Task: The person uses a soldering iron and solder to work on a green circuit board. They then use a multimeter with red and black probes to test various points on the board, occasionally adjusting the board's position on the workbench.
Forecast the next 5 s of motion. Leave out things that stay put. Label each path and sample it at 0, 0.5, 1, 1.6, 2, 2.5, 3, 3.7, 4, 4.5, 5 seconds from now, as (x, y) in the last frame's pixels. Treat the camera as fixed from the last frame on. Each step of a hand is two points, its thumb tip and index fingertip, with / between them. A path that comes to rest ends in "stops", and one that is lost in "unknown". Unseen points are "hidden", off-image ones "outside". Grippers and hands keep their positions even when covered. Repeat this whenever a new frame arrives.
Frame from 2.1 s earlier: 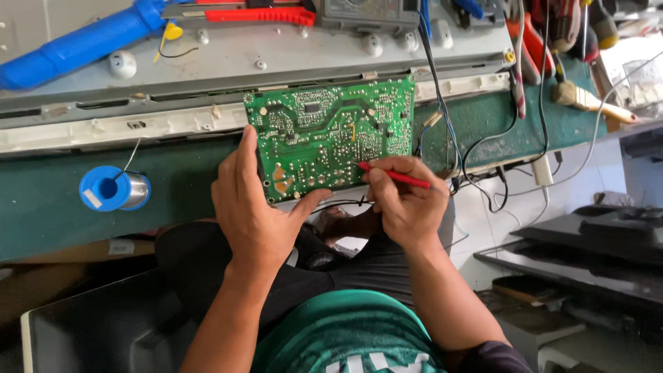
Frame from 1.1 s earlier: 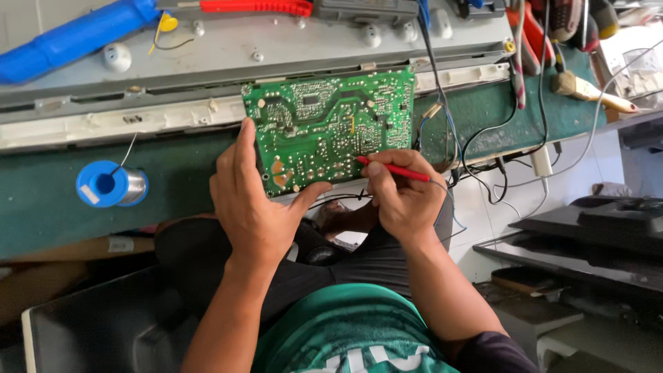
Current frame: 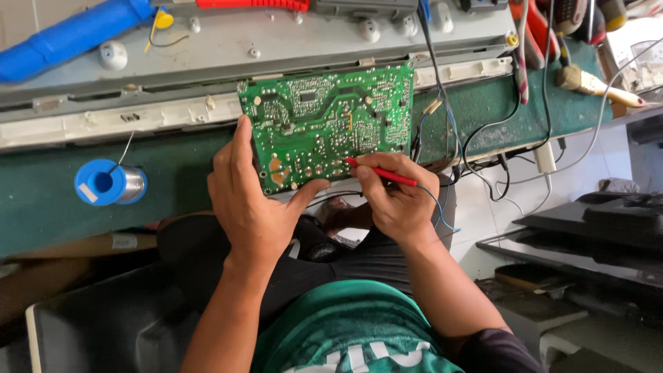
red multimeter probe: (383, 173) (385, 171) (392, 171) (393, 174) (426, 195) hidden hidden hidden hidden hidden hidden
pink and white toothbrush: (521, 60) (521, 60) (521, 60) (521, 60) (521, 60) (521, 60) (514, 29) (384, 182) (399, 154) (397, 183) (540, 106)
left hand: (330, 179)/(243, 125) (330, 179)/(242, 124) (330, 177)/(244, 125) (329, 177)/(243, 123) (331, 180)/(249, 122) (326, 185)/(258, 125) (321, 181)/(244, 123) (322, 178)/(244, 116) (322, 179)/(244, 117) (325, 179)/(251, 114) (321, 182)/(249, 122)
right hand: (364, 163)/(363, 161) (367, 160)/(366, 157) (375, 162)/(373, 161) (373, 167)/(370, 166) (395, 189)/(394, 196) (392, 264)/(363, 250) (522, 60)/(527, 41) (412, 207)/(399, 187) (418, 194)/(402, 176) (433, 206)/(410, 189) (557, 140)/(568, 114)

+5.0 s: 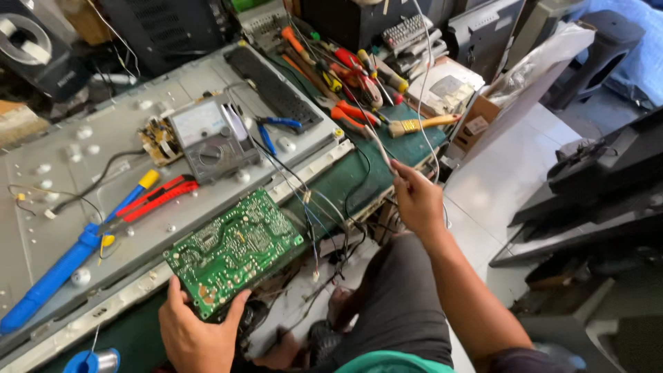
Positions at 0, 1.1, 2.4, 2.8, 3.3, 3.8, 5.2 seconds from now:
pink and white toothbrush: (386, 157) (368, 127) (368, 127) (368, 127) (352, 125) (288, 262) (290, 239)
left hand: (245, 292)/(170, 279) (247, 294)/(176, 282) (262, 362)/(267, 357) (286, 363)/(290, 345) outside/(288, 354) (224, 303)/(169, 282) (238, 291)/(164, 268)
right hand: (396, 177)/(391, 159) (348, 264)/(352, 244) (384, 262)/(370, 261) (382, 220)/(383, 213) (371, 137)/(366, 132) (305, 242)/(288, 233) (292, 230)/(273, 229)

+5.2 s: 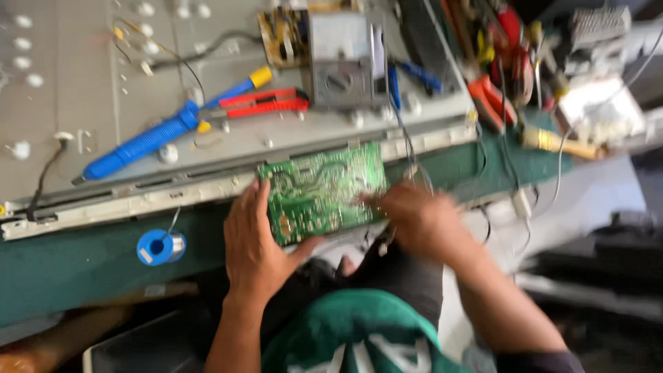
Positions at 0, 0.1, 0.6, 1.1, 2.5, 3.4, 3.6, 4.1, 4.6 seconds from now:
pink and white toothbrush: (378, 204) (433, 153) (403, 224) (488, 138) stops
left hand: (322, 238)/(266, 187) (326, 244)/(275, 191) (360, 234)/(346, 182) (371, 235)/(350, 187) (354, 294)/(350, 296) (349, 285)/(347, 286) (353, 285)/(350, 285) (355, 290)/(353, 286) (380, 286)/(389, 271)
right hand: (397, 202)/(378, 192) (446, 182)/(432, 171) (438, 239)/(425, 226) (523, 149)/(539, 129) (426, 228)/(433, 232) (432, 218)/(439, 221) (427, 214)/(432, 211) (431, 216)/(434, 221) (459, 208)/(450, 209)

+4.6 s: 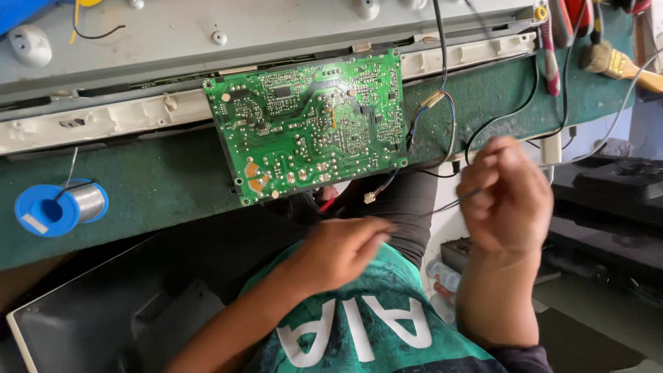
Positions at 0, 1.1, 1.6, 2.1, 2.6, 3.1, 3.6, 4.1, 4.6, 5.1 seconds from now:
red multimeter probe: (327, 204) (347, 310) (509, 271) (433, 184) (412, 189) (390, 185) (378, 179) (380, 178) stops
black multimeter probe: hidden hidden (265, 294) (252, 202) (277, 195) (281, 194) stops
left hand: (379, 242)/(392, 224) (375, 326)/(393, 312) (284, 258)/(292, 230) (284, 192)/(270, 170) (304, 180)/(298, 172) (306, 178)/(302, 170) (306, 175)/(305, 168) (311, 174)/(310, 167) stops
right hand: (504, 156)/(490, 156) (354, 280)/(341, 250) (472, 270)/(469, 257) (420, 183)/(419, 167) (392, 185)/(395, 173) (371, 179)/(368, 169) (363, 174)/(357, 166) (367, 172)/(358, 165) (365, 177)/(362, 166) (367, 174)/(364, 164)

